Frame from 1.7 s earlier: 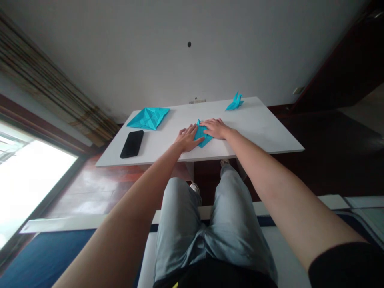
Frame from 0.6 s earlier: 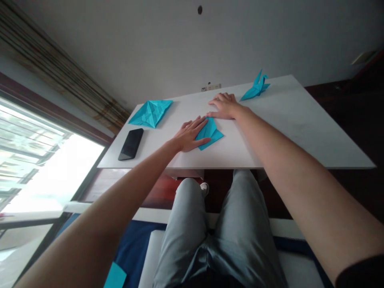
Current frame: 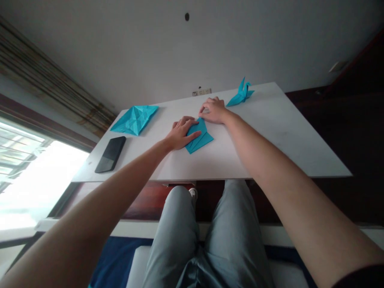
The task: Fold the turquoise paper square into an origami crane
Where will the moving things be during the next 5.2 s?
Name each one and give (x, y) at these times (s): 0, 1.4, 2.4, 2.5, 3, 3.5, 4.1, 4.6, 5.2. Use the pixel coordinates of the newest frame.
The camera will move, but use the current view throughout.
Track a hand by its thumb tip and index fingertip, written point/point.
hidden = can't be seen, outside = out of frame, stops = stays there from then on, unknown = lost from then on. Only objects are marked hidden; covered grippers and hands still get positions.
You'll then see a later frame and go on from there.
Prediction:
partly folded turquoise paper: (199, 135) (198, 118) (189, 103) (189, 106) (193, 115) (194, 120) stops
left hand: (199, 132)/(198, 122) (203, 117)/(198, 113) (179, 90)/(192, 101) (182, 91)/(190, 101) (191, 105)/(185, 105) (190, 115)/(190, 111) (194, 120)/(196, 116) (193, 116)/(196, 115) (197, 120)/(197, 115)
right hand: (199, 115)/(200, 114) (196, 90)/(203, 94) (192, 100)/(192, 107) (191, 102)/(191, 109) (194, 108)/(199, 100) (197, 119)/(195, 116) (199, 108)/(198, 109) (201, 119)/(198, 120) (198, 119)/(198, 117)

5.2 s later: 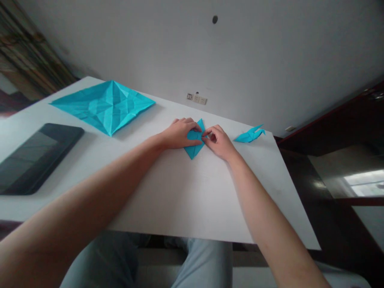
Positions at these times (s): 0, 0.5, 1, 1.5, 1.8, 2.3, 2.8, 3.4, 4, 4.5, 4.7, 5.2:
left hand: (200, 143)/(199, 134) (201, 150)/(199, 135) (198, 139)/(198, 135) (197, 129)/(197, 135) (197, 137)/(198, 135) (203, 151)/(200, 134) (204, 149)/(201, 134) (197, 168)/(207, 139) (196, 137)/(197, 126) (196, 136)/(196, 129) (194, 132)/(186, 129) (196, 128)/(192, 137)
right hand: (201, 140)/(202, 137) (204, 135)/(201, 135) (205, 134)/(202, 134) (206, 142)/(203, 140) (207, 146)/(207, 148) (214, 140)/(215, 143) (205, 141)/(207, 136) (203, 136)/(207, 138) (208, 130)/(206, 129) (203, 140)/(202, 139) (203, 139)/(201, 138) (201, 140)/(200, 135)

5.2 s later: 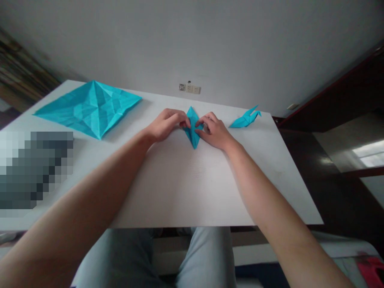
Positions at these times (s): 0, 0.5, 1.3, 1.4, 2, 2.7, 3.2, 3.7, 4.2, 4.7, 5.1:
left hand: (187, 120)/(185, 130) (189, 128)/(188, 120) (197, 141)/(190, 132) (198, 144)/(190, 132) (198, 136)/(189, 133) (194, 132)/(184, 134) (195, 133)/(184, 135) (195, 130)/(188, 133) (192, 129)/(187, 133) stops

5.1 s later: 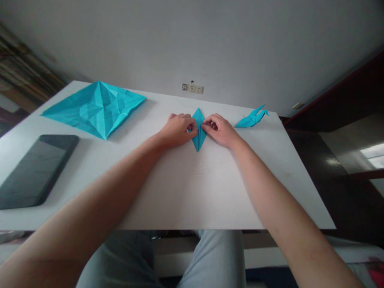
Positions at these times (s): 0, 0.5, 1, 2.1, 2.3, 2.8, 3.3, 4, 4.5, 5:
left hand: (194, 130)/(192, 133) (194, 130)/(192, 133) (194, 130)/(194, 130) (199, 155)/(202, 124) (199, 152)/(202, 120) (200, 149)/(191, 135) (197, 150)/(195, 132) (201, 146)/(205, 127) (200, 142)/(203, 122) (193, 131)/(201, 121)
right hand: (200, 128)/(203, 127) (205, 126)/(206, 131) (207, 132)/(204, 131) (206, 127)/(201, 126) (206, 127)/(202, 127) (205, 126)/(200, 127) (202, 128)/(200, 127) (202, 128)/(202, 121) (208, 120)/(208, 116) (203, 120)/(205, 119)

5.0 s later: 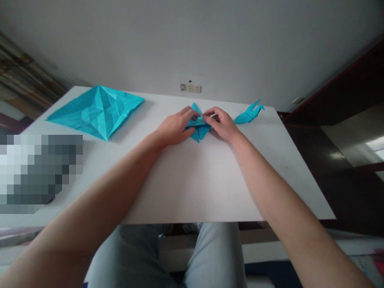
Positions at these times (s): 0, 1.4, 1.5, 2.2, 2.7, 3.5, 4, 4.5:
left hand: (191, 129)/(199, 119) (197, 115)/(198, 126) (197, 115)/(198, 125) (197, 116)/(199, 124) stops
right hand: (200, 118)/(203, 117) (201, 125)/(200, 122) stops

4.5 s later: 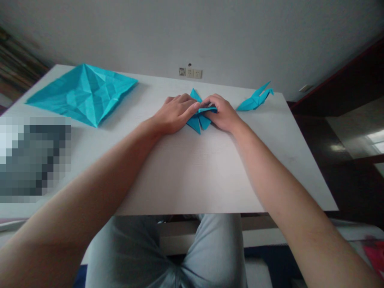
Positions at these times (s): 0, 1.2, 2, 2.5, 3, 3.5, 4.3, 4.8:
left hand: (199, 103)/(199, 111) (199, 103)/(200, 110) (204, 114)/(201, 107) (192, 108)/(195, 111) (186, 110)/(192, 108) (196, 119)/(199, 108) (195, 100)/(193, 107) (195, 95)/(193, 108)
right hand: (201, 113)/(200, 110) (200, 113)/(199, 109) (199, 110)/(199, 108) (204, 108)/(201, 107) (207, 109)/(201, 105) (207, 109)/(207, 106) (208, 109)/(207, 104) (210, 91)/(208, 101)

